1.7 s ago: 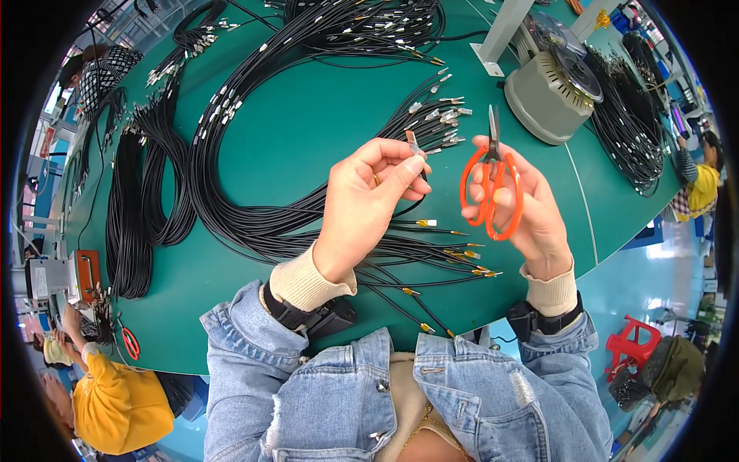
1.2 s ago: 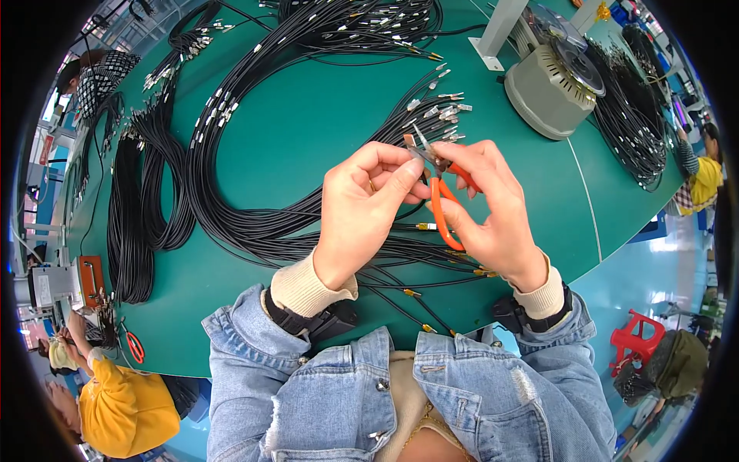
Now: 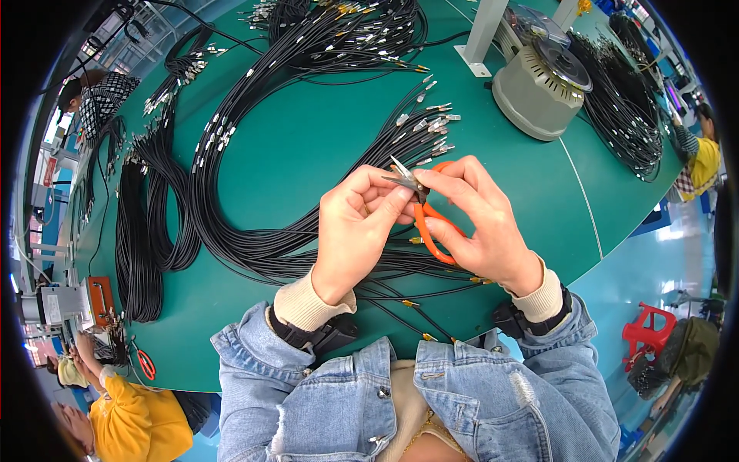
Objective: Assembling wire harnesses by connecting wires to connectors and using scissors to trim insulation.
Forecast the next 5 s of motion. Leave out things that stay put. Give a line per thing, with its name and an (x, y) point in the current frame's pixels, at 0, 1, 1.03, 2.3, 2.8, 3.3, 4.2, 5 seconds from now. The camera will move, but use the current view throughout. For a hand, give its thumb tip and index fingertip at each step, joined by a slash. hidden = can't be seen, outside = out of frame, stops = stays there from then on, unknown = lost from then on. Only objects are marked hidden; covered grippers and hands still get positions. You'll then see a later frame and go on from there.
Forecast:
orange-handled scissors: (430, 208) (433, 206) (438, 205) (530, 174) stops
black cable with metal connector: (406, 185) (407, 184) (404, 183) (467, 202) (459, 190) (437, 164) (433, 174) (405, 159)
piece of yellow tape: hidden hidden hidden hidden (542, 150) (466, 167) (463, 209) (436, 165)
left hand: (405, 188)/(406, 185) (405, 187)/(406, 188) (404, 186)/(406, 187) (463, 210)/(461, 204) (450, 202)/(447, 191) (447, 179)/(446, 166) (460, 201)/(450, 199) (418, 163)/(429, 169)
right hand: (431, 223)/(421, 174) (436, 216)/(423, 176) (439, 213)/(425, 173) (579, 92)/(572, 91) (550, 159)/(541, 158) (485, 202)/(463, 175) (474, 214)/(464, 206) (449, 184)/(437, 170)

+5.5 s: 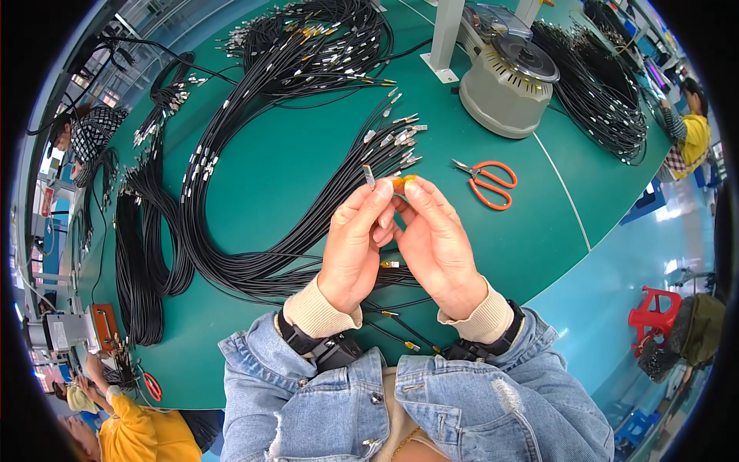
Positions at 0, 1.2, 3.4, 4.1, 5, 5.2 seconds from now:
black cable with metal connector: (372, 182) (401, 185) (427, 192) stops
piece of yellow tape: (401, 184) hidden (427, 194) stops
left hand: (381, 185)/(397, 188) (427, 212)/(424, 204) (421, 207)/(425, 193) (419, 209)/(418, 178) stops
right hand: (418, 188)/(405, 181) (440, 220)/(429, 168) (434, 198)/(440, 198) (435, 195)/(440, 197) (434, 202)/(438, 198) (435, 202)/(438, 199)

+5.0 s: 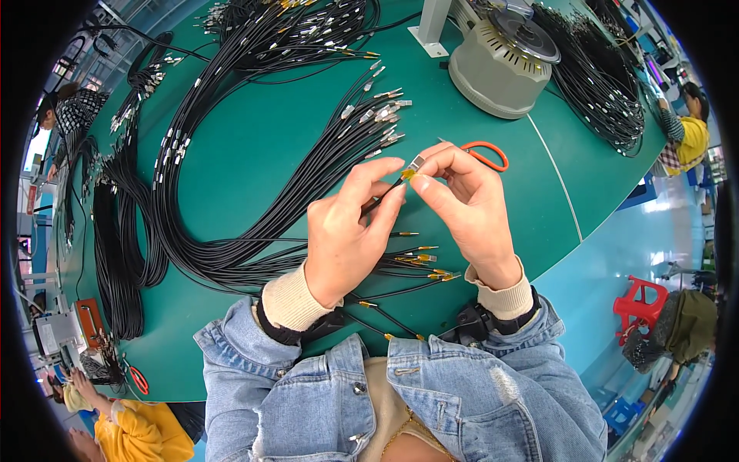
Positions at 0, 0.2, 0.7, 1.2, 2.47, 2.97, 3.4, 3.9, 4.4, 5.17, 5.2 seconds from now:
black cable with metal connector: (406, 174) (405, 173) (409, 175) (411, 176) (401, 169) (402, 174) (402, 175) (402, 174) (404, 173) (391, 170) (391, 169)
piece of yellow tape: (408, 174) (408, 177) (410, 176) (412, 177) (403, 170) (402, 175) (402, 176) (402, 175) (403, 174) (390, 172) (390, 170)
left hand: (399, 195)/(394, 162) (398, 194)/(395, 163) (400, 194)/(397, 167) (400, 196)/(399, 170) (392, 185)/(389, 165) (390, 187)/(392, 177) (385, 185)/(386, 182) (389, 184)/(387, 183) (389, 185)/(390, 190) (381, 167)/(392, 201) (375, 163)/(388, 197)
right hand: (417, 186)/(422, 181) (418, 186)/(421, 183) (421, 185)/(425, 181) (424, 184)/(426, 182) (414, 184)/(409, 182) (409, 184)/(406, 183) unknown

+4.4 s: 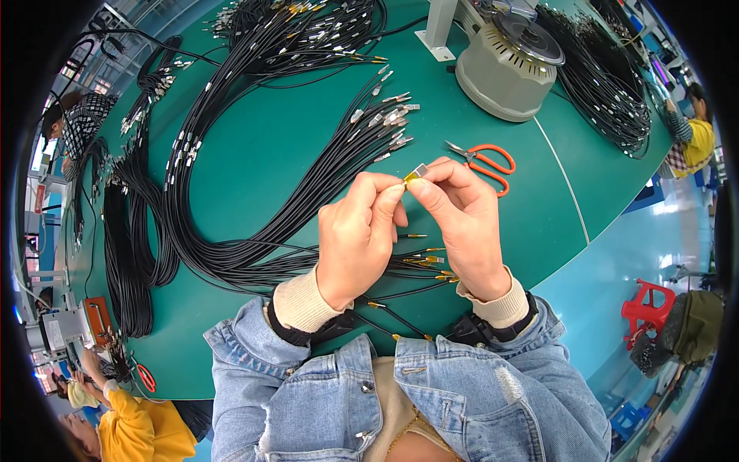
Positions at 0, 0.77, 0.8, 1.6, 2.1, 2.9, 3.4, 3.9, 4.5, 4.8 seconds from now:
left hand: (397, 188)/(398, 192) (389, 169)/(400, 203) (384, 166)/(396, 199) (382, 160)/(397, 192) (395, 173)/(406, 197) (395, 181)/(386, 181) (401, 191)/(397, 191) stops
right hand: (415, 188)/(416, 187) (419, 174)/(411, 178) (421, 172)/(412, 176) (424, 184)/(418, 177) (421, 183)/(415, 180) (433, 175)/(424, 164) (419, 185)/(420, 184) (447, 165)/(430, 175) (421, 194)/(423, 182) (428, 183)/(433, 173)

